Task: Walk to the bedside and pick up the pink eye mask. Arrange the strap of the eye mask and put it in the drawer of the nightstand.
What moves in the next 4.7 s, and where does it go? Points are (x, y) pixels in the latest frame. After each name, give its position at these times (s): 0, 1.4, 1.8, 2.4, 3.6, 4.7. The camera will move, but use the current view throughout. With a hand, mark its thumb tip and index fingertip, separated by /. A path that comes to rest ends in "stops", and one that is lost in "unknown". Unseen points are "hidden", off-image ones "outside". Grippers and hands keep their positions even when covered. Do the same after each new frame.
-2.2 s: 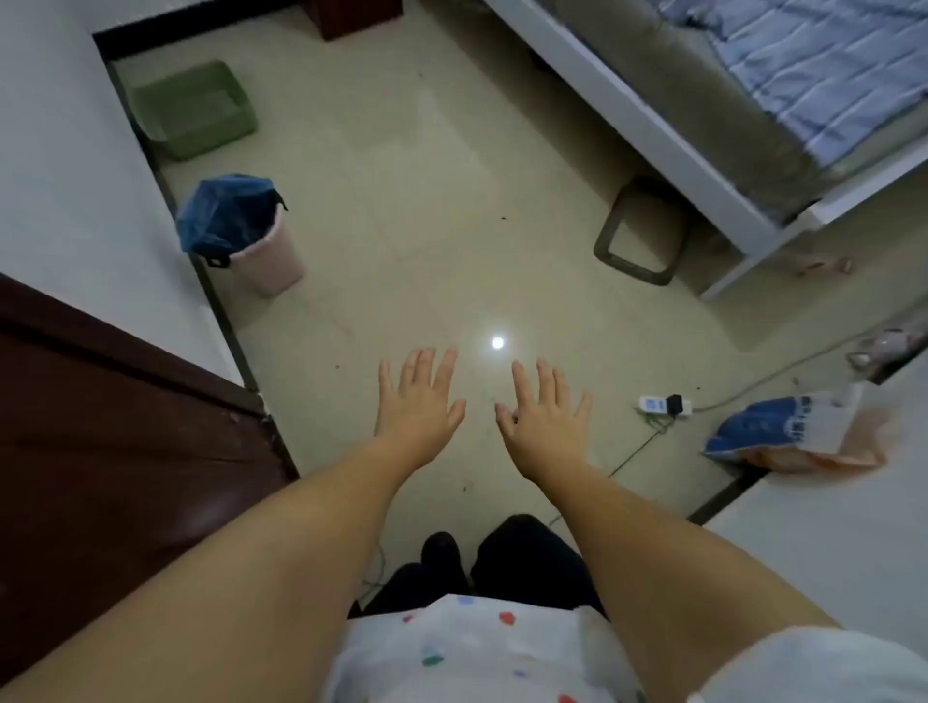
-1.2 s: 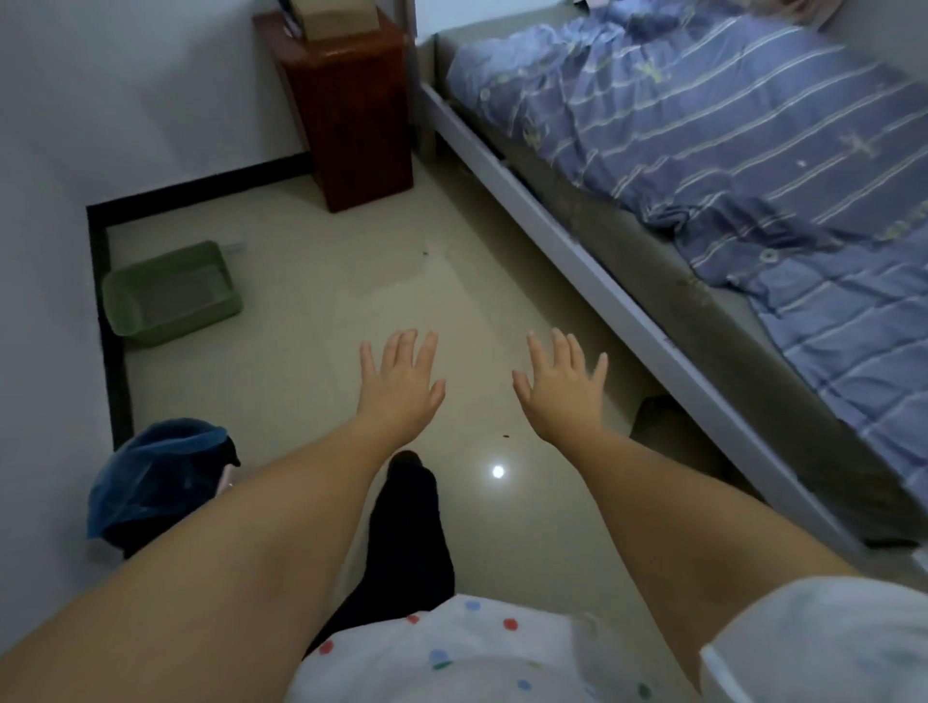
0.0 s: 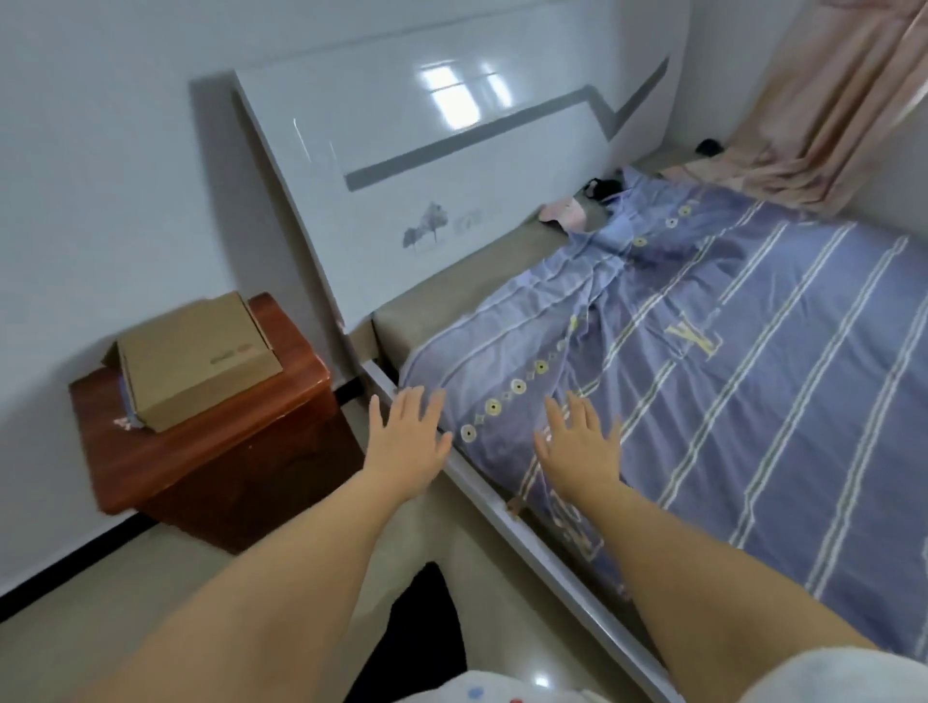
pink eye mask: (564, 215) (564, 204) (547, 213) (524, 132) (343, 135) (515, 199)
left hand: (447, 426)/(436, 382) (565, 218)/(562, 229) (540, 229)/(544, 229) (514, 186)/(522, 167) (243, 204)/(236, 206) (478, 227)/(496, 230)
right hand: (538, 425)/(550, 389) (562, 280)/(568, 277) (560, 279)/(566, 274) (525, 158)/(525, 167) (386, 190)/(381, 154) (432, 178)/(422, 193)

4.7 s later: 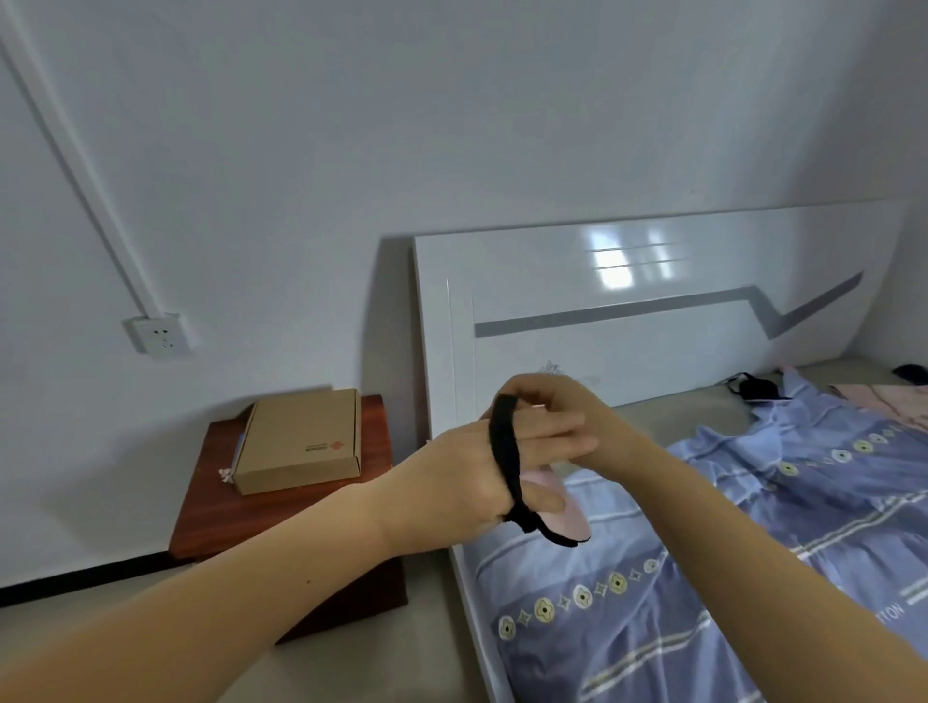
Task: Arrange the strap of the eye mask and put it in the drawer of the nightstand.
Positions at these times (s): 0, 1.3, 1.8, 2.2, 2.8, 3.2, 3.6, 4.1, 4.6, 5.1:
pink eye mask: (557, 507) (500, 430) (423, 437) (357, 560) (341, 532) (341, 538) (347, 604) (301, 603) (252, 583) (231, 551)
wooden nightstand drawer: hidden hidden hidden (281, 531) (308, 554) (317, 560) (329, 609) (349, 607) stops
left hand: (536, 479)/(556, 487) (464, 381)/(451, 387) (389, 422)/(413, 385) (229, 607)/(243, 599) (217, 575)/(209, 563) (208, 586)/(209, 569) (190, 672)/(196, 646) (203, 629)/(197, 610) (241, 598)/(235, 595) (277, 539)/(278, 525)
right hand: (513, 407)/(495, 423) (481, 386)/(466, 391) (444, 411)/(425, 420) (378, 552)/(383, 561) (369, 533)/(371, 523) (371, 543)/(371, 540) (376, 615)/(380, 611) (338, 615)/(331, 620) (274, 578)/(278, 572) (339, 521)/(354, 516)

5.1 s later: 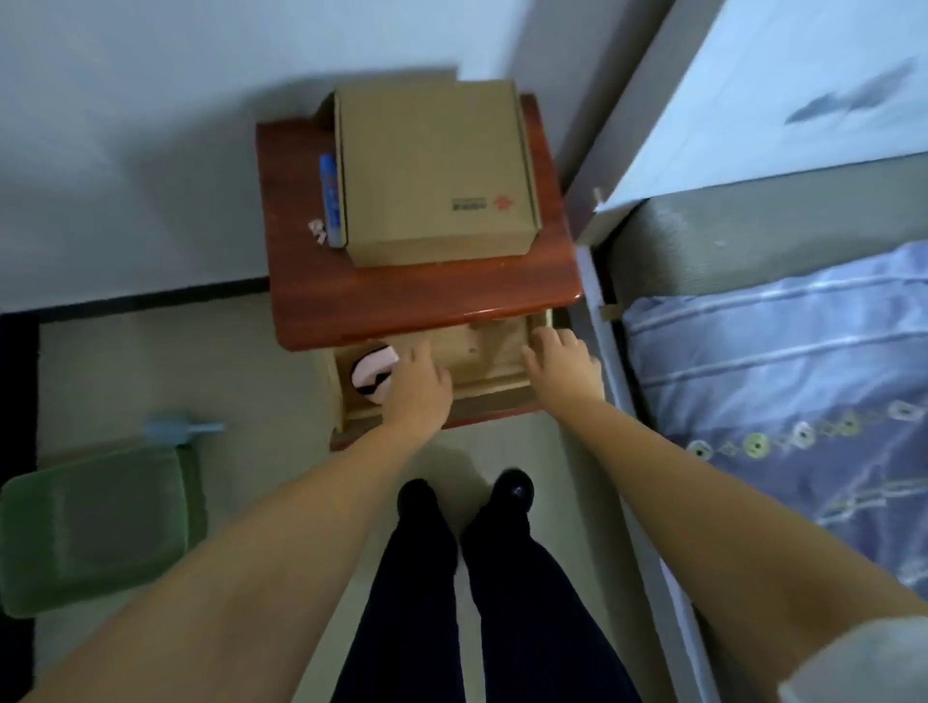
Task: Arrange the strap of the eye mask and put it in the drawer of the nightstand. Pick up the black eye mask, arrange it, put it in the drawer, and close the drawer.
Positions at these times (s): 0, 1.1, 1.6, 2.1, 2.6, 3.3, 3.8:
left hand: (438, 363)/(427, 336) outside outside outside outside outside outside
right hand: (526, 346)/(536, 332) outside outside outside outside outside outside

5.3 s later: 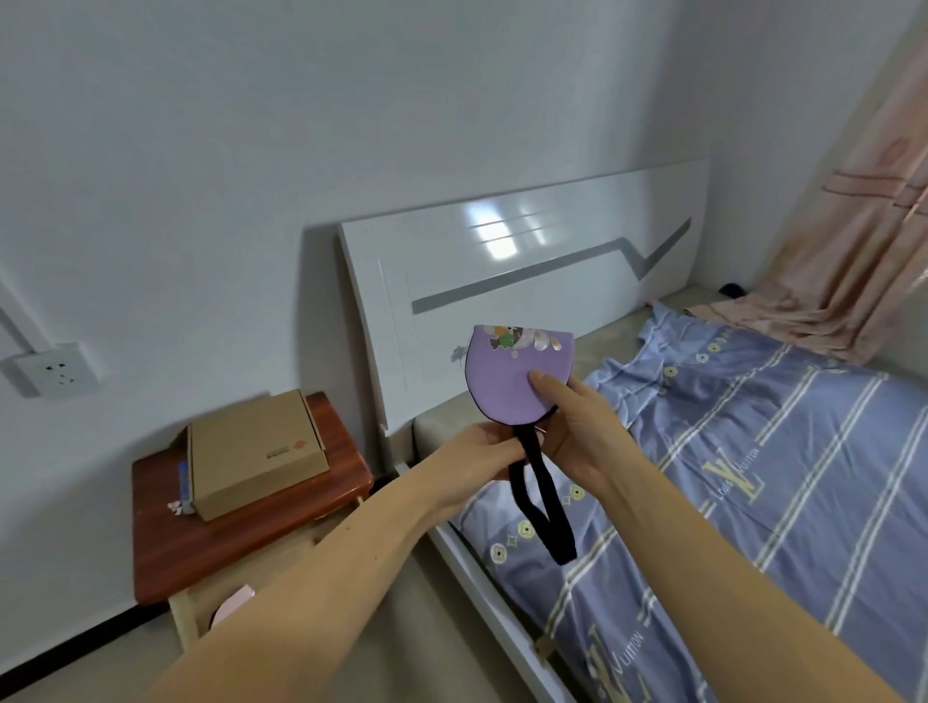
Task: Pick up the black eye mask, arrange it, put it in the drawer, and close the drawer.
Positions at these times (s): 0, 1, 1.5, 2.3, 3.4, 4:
black and purple eye mask: (516, 374) (567, 376) (569, 485) (423, 464) (305, 566) (301, 560)
wooden nightstand drawer: (261, 583) (261, 583) (261, 583) (261, 583) (261, 583) (229, 530)
left hand: (540, 435)/(553, 442) (576, 507)/(600, 531) (564, 472)/(571, 471) (379, 467)/(392, 470) (271, 603)/(283, 594) (228, 644)/(231, 624)
right hand: (526, 375)/(515, 362) (576, 366)/(578, 351) (517, 440)/(502, 417) (442, 446)/(428, 456) (333, 556)/(333, 560) (349, 580)/(340, 571)

